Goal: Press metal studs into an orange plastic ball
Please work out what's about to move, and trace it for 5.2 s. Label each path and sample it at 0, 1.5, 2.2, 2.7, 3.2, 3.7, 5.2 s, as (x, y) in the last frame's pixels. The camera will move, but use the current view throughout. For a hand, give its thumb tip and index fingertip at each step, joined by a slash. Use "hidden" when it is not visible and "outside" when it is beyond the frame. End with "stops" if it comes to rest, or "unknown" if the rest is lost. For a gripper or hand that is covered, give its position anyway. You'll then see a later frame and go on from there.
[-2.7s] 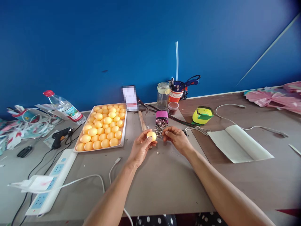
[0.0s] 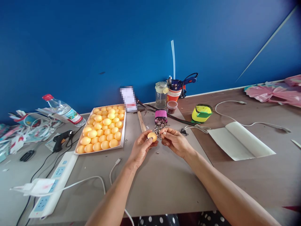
right hand: (163, 133)/(162, 134) (160, 138)/(161, 139) (159, 139)/(159, 140) (158, 140)/(159, 140) (158, 140)/(159, 139) (158, 139)/(160, 139) (159, 148)/(157, 151)

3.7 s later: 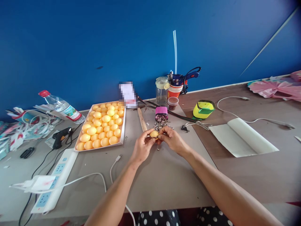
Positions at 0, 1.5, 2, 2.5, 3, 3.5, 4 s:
small metal stud: (158, 149) hidden (162, 131) (160, 133) hidden hidden hidden
left hand: (156, 139)/(154, 131) (152, 134)/(149, 127) (151, 134)/(150, 128) (154, 137)/(152, 129) (155, 137)/(153, 130) stops
right hand: (158, 136)/(161, 136) (160, 144)/(158, 148) (161, 132)/(163, 134) (160, 136)/(161, 135) stops

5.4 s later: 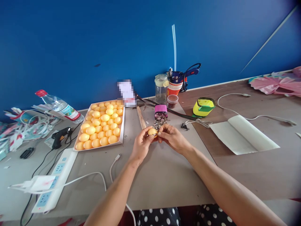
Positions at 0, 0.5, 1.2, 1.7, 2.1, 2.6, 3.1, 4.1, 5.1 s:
right hand: (158, 133)/(162, 133) (168, 132)/(164, 127) (168, 127)/(167, 128) (162, 129)/(162, 130) (160, 134)/(160, 134) (158, 135)/(158, 136) (158, 135)/(158, 137) (159, 136)/(158, 136) (159, 130)/(162, 132)

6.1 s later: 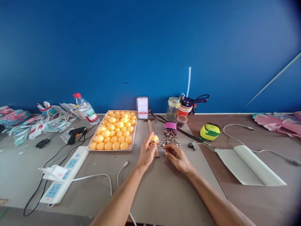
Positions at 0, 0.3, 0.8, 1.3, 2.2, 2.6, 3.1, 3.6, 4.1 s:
orange plastic ball: (155, 139) (156, 140) (161, 145) (161, 148) (162, 150) (151, 143) (151, 144) (160, 146) (156, 145)
left hand: (157, 143)/(154, 133) (159, 144)/(156, 135) (164, 149)/(161, 140) (164, 150)/(163, 141) (167, 156)/(164, 143) (156, 145)/(153, 138) (152, 143)/(154, 142) (160, 150)/(160, 140) (159, 148)/(157, 140)
right hand: (164, 153)/(164, 150) (168, 149)/(166, 147) (167, 149)/(165, 144) (166, 150)/(162, 146) (165, 150)/(163, 148) (168, 151)/(165, 148) (167, 153)/(163, 150) (168, 151)/(164, 146) (169, 151)/(164, 145)

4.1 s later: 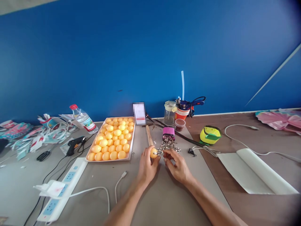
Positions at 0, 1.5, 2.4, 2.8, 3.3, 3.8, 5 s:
orange plastic ball: (154, 153) (115, 135) hidden hidden hidden hidden hidden
left hand: (157, 156)/(154, 147) (117, 135)/(117, 130) (124, 123)/(124, 118) (118, 130)/(117, 124) (129, 123)/(130, 121) (114, 117)/(117, 115) (110, 121)/(112, 120)

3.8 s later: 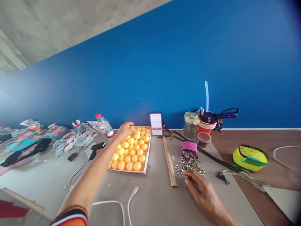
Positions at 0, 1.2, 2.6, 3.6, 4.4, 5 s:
orange plastic ball: hidden hidden (177, 173) (172, 167) (177, 168) (177, 166)
left hand: (132, 126)/(134, 124) (128, 130)/(129, 128) (174, 166)/(180, 169) (170, 164)/(175, 160) (174, 166)/(177, 165) (177, 169)/(175, 161)
right hand: (187, 180)/(183, 176) (187, 181)/(183, 175) (208, 168)/(201, 165) (195, 168)/(191, 169) (191, 166)/(194, 168) (192, 170)/(191, 169)

